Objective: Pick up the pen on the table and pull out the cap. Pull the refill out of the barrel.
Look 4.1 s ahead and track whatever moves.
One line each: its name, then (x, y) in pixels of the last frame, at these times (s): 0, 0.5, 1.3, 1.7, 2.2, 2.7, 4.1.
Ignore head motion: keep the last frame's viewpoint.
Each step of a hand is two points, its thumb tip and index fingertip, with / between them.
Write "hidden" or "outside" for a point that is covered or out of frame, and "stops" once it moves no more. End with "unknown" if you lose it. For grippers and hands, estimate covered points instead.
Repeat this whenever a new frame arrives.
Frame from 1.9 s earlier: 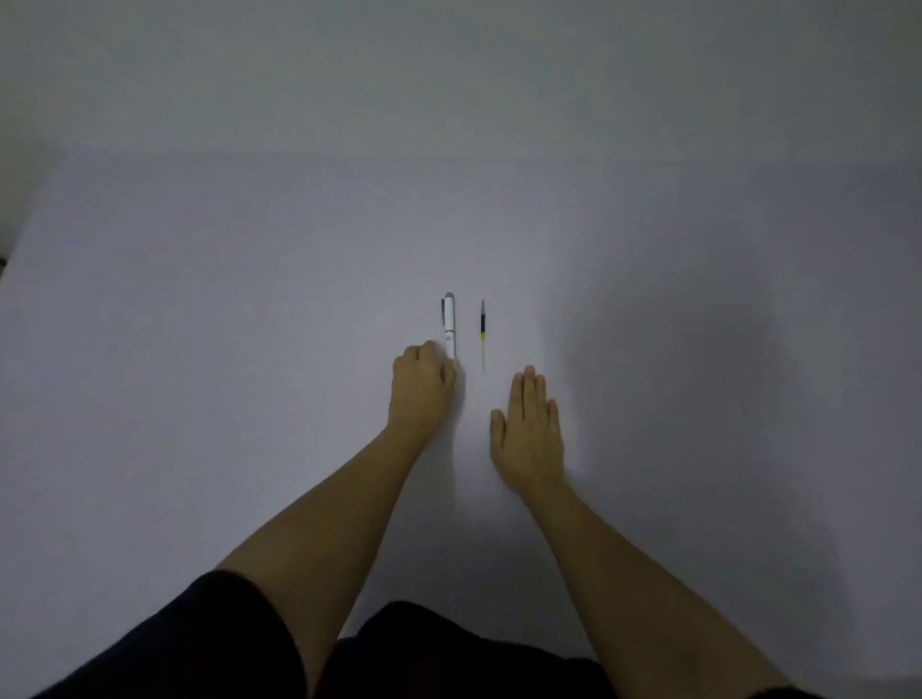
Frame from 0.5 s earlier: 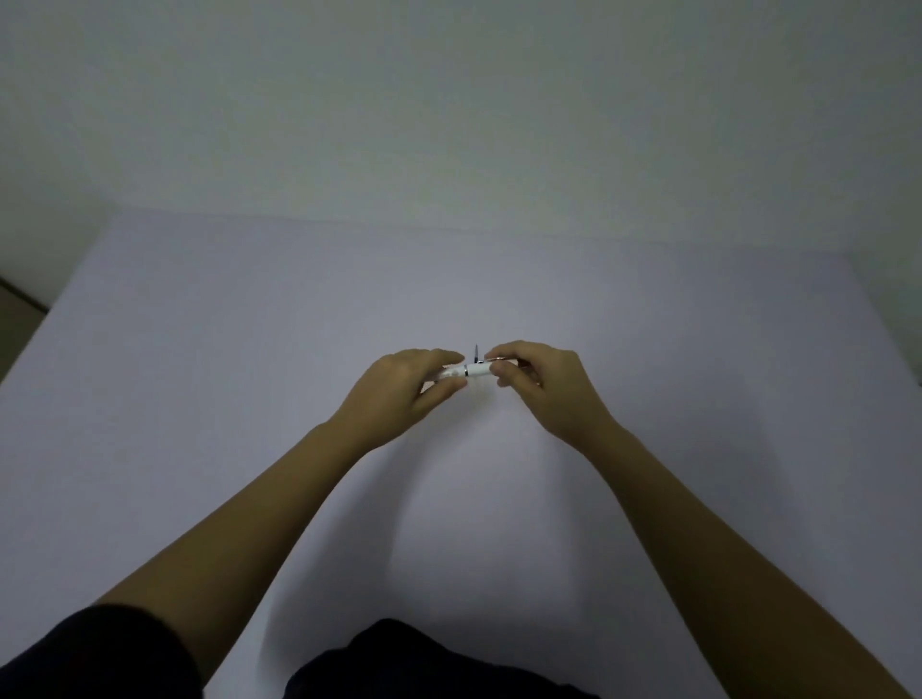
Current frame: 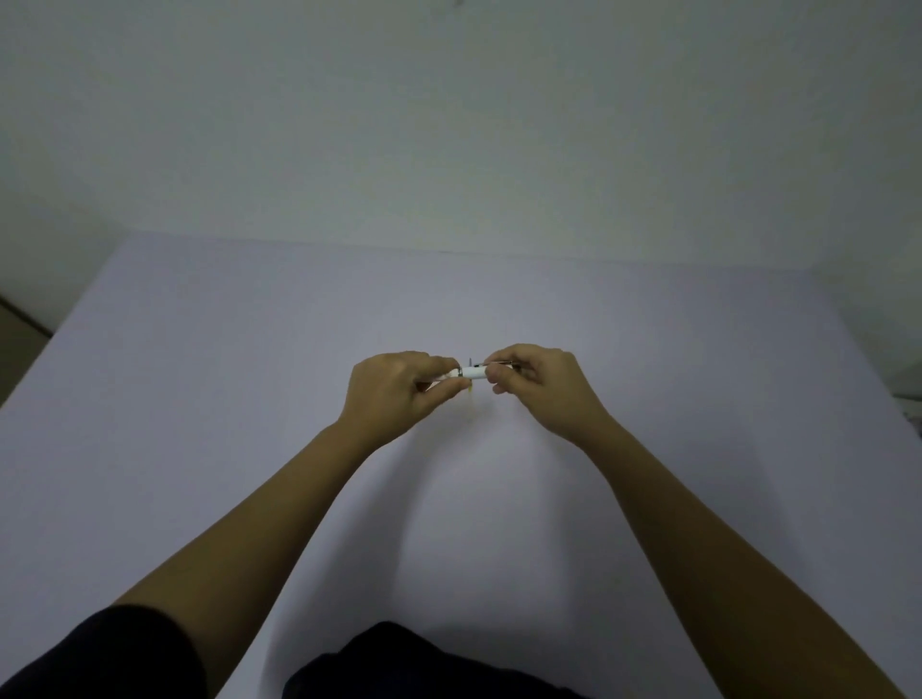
white pen barrel: (444, 378) (428, 381) (425, 373) (430, 365) (457, 356) stops
white pen cap with clip: (478, 372) (510, 408) (505, 425) stops
silver pen tip section: hidden (460, 368) (456, 354) (468, 356) (482, 354) (485, 345) (495, 340)
left hand: (467, 376)/(461, 372) (439, 378)/(446, 373) (437, 365)/(444, 362) (435, 363)/(433, 375) (454, 351)/(450, 371) (450, 350)/(448, 369) (459, 351)/(446, 371)
right hand: (487, 366)/(480, 365) (519, 403)/(515, 402) (516, 413)/(527, 409) (521, 332)/(509, 337) (489, 351)/(490, 354) (487, 351)/(483, 343) (491, 353)/(490, 335)

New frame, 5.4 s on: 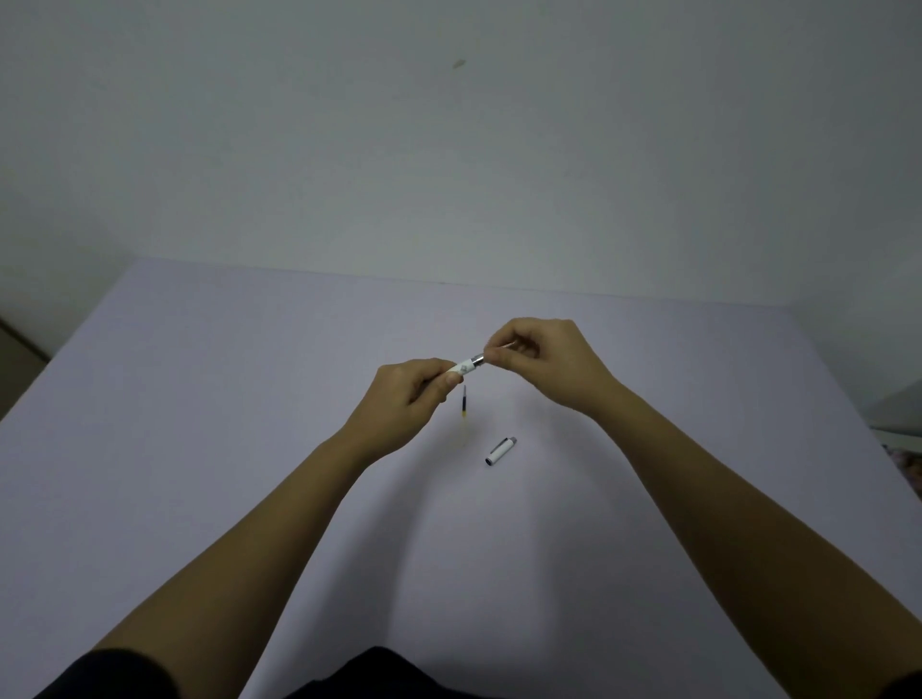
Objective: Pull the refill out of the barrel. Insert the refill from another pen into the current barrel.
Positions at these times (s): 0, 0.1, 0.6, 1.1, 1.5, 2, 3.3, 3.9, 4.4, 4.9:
white pen barrel: (458, 370) (456, 369) (455, 368) (449, 376) (439, 372) (437, 378) (439, 408) (415, 374) (420, 376) (410, 376)
silver pen tip section: (486, 356) (489, 350) (488, 352) (495, 330) (528, 351) (513, 464) (509, 452) stops
white refill with black tip: hidden hidden hidden (470, 356) (456, 349) (452, 355) (467, 371) (483, 406) stops
left hand: (452, 369)/(461, 381) (450, 369)/(457, 382) (446, 369)/(453, 383) (444, 378)/(461, 387) (434, 378)/(453, 384) (429, 380)/(443, 388) (435, 410)/(444, 418) (408, 375)/(416, 384) (415, 375)/(422, 386) (406, 376)/(413, 384)
right hand: (485, 358)/(483, 351) (485, 359)/(482, 343) (488, 347)/(487, 325) (491, 314)/(495, 298) (534, 333)/(536, 332) (518, 446)/(526, 453) (486, 350)/(483, 349) (479, 387)/(487, 391) (465, 382)/(474, 388) (464, 391)/(464, 399)

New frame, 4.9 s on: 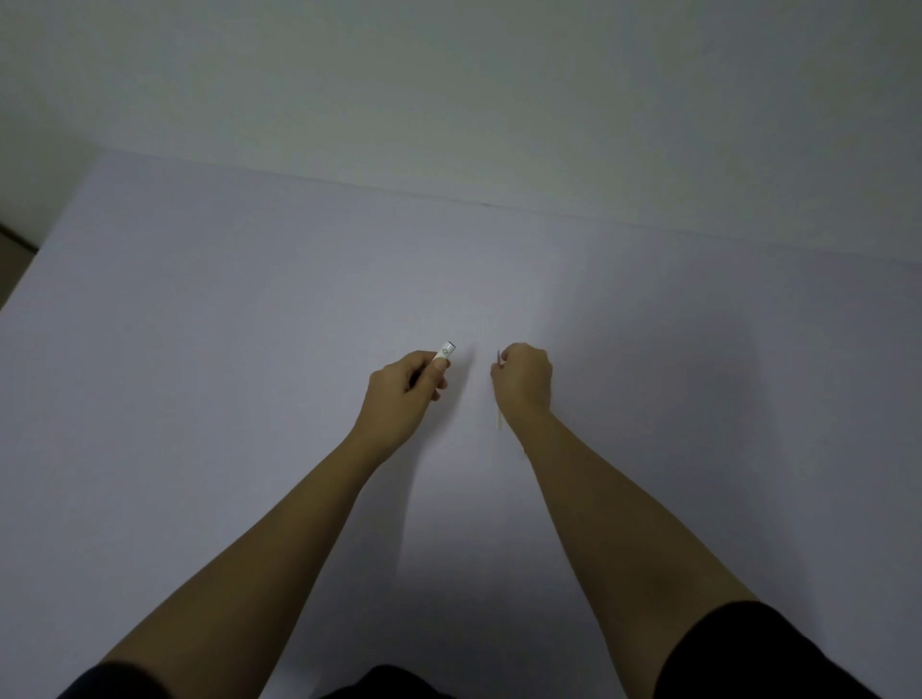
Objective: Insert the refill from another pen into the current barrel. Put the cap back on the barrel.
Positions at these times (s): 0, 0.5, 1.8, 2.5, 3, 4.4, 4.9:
white pen barrel: (442, 355) (457, 368) (513, 388) (491, 361) (479, 365) (482, 397) (493, 395)
silver pen tip section: (557, 448) (557, 448) (557, 448) (557, 448) (562, 446) (564, 366) (530, 386)
clear refill with black and yellow ink section: (498, 386) (525, 356) (541, 386) (523, 349) (506, 353) (511, 391) hidden
left hand: (437, 357)/(445, 363) (454, 373)/(462, 380) (504, 391)/(515, 398) (481, 367)/(495, 373) (470, 370)/(482, 377) (478, 400)/(478, 411) (485, 398)/(492, 402)
right hand: (507, 364)/(506, 372) (539, 320)/(541, 320) (562, 360)/(562, 359) (584, 428)/(590, 427) (553, 451)/(571, 439) (586, 355)/(591, 357) (551, 376)/(552, 367)

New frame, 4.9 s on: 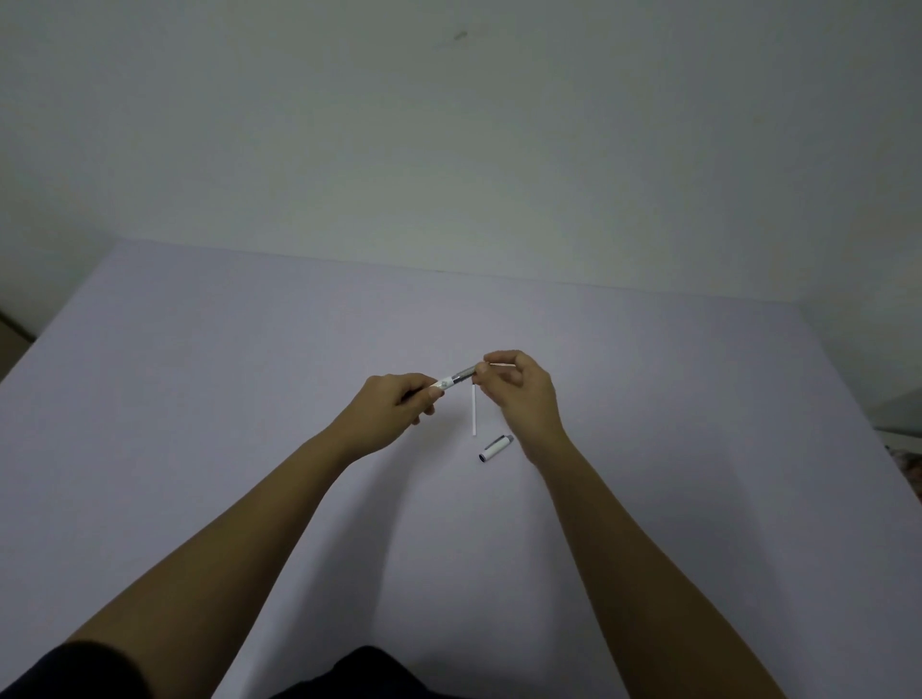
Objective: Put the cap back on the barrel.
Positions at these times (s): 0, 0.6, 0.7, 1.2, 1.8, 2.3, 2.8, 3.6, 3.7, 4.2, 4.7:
right hand: (482, 366)/(482, 361) (470, 360)/(470, 368) (466, 364)/(466, 360) (463, 373)/(468, 376) (471, 383)/(473, 362) (476, 373)/(475, 372) (476, 374)/(472, 371) (473, 377)/(465, 363) (476, 378)/(465, 364) (473, 372)/(470, 366) (470, 381)/(468, 364)

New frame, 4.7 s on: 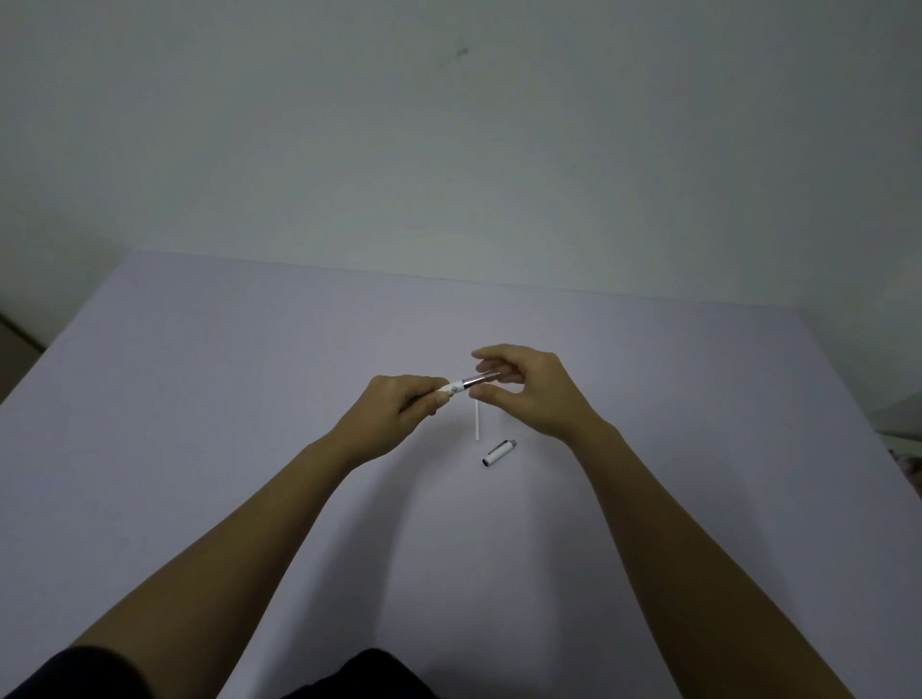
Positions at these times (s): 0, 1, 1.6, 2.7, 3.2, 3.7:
white pen barrel: (449, 388) (430, 393) (429, 408) (438, 407) (430, 415) (441, 406)
white pen cap with clip: (498, 453) (505, 466) (497, 398) (466, 395) (434, 396) (441, 383)
silver pen tip section: (480, 379) (457, 381) (457, 401) hidden hidden hidden
left hand: (444, 389)/(444, 405) (425, 393)/(427, 411) (427, 406)/(422, 429) (436, 407)/(428, 427) (429, 414)/(421, 428) (439, 406)/(445, 421)
right hand: (474, 386)/(473, 369) (515, 467)/(507, 460) (503, 401)/(498, 395) (472, 388)/(462, 384) (498, 438)/(514, 417) (494, 449)/(511, 427)

